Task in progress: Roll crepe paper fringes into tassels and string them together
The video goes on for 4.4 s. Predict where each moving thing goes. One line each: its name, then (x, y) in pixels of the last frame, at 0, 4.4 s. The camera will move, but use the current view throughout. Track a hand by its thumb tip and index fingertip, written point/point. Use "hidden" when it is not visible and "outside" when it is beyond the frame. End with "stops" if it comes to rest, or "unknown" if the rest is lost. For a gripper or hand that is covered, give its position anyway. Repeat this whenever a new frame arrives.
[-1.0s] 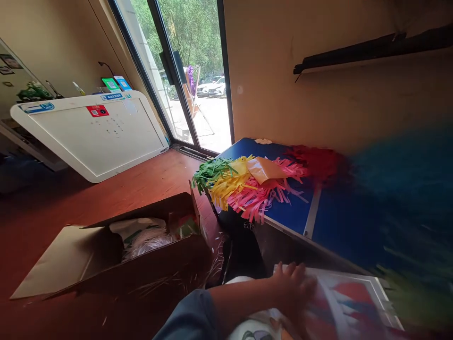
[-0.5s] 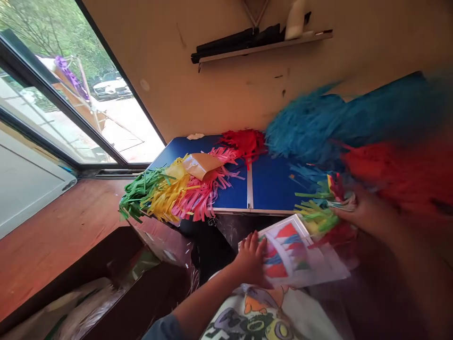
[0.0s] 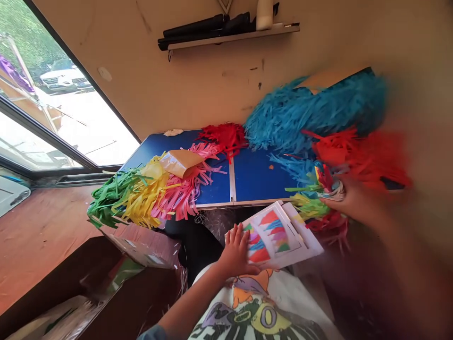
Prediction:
stack of printed paper sheets with bunting picture: (276, 236) (239, 279)
multicolored crepe paper tassel bundle: (322, 200) (268, 163)
left hand: (261, 277)/(249, 233) (243, 338)/(210, 318)
right hand: (322, 196)/(329, 182) (256, 157)/(258, 148)

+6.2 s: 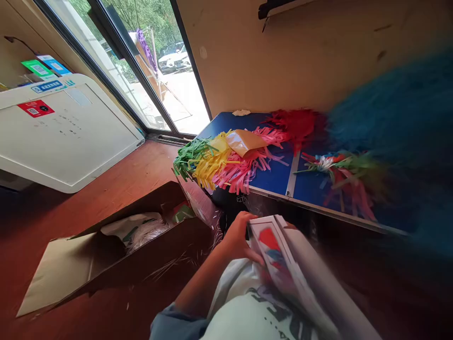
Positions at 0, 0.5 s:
stack of printed paper sheets with bunting picture: (283, 264) (281, 235)
left hand: (266, 272)/(256, 219) (270, 237)/(255, 218)

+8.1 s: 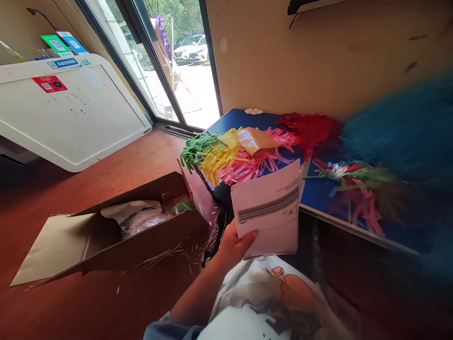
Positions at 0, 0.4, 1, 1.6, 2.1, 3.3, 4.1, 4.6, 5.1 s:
stack of printed paper sheets with bunting picture: (268, 212) (272, 219) (273, 228) (279, 216) (282, 222) (279, 231) (271, 228) (272, 232) (281, 236)
left hand: (256, 231)/(256, 219) (260, 227)/(256, 222) (259, 228)/(252, 224) (305, 258)/(281, 216) (265, 229)/(262, 225) (260, 225)/(258, 222) (257, 219)/(253, 217) (258, 219)/(255, 216) (265, 223)/(263, 222)

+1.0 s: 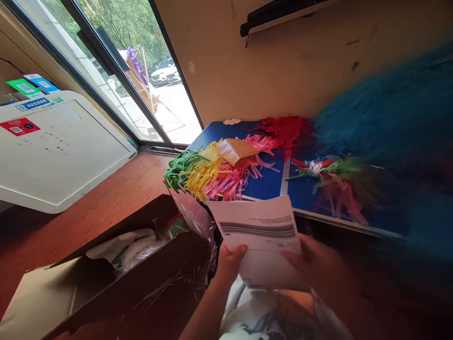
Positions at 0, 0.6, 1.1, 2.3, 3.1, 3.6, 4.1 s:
stack of printed paper sheets with bunting picture: (260, 241) (262, 229) (267, 234) (268, 242) (261, 240) (262, 244) (269, 248)
left hand: (247, 244)/(241, 240) (285, 274)/(264, 228) (250, 245)/(248, 240) (247, 241)/(247, 235) (244, 234)/(243, 231) (244, 234)/(244, 230) (251, 238)/(252, 236)
right hand: (284, 249)/(282, 239) (276, 255)/(271, 245) (279, 253)/(290, 226) (290, 239)/(282, 237) (322, 171)/(330, 144) (325, 179)/(329, 169) unknown

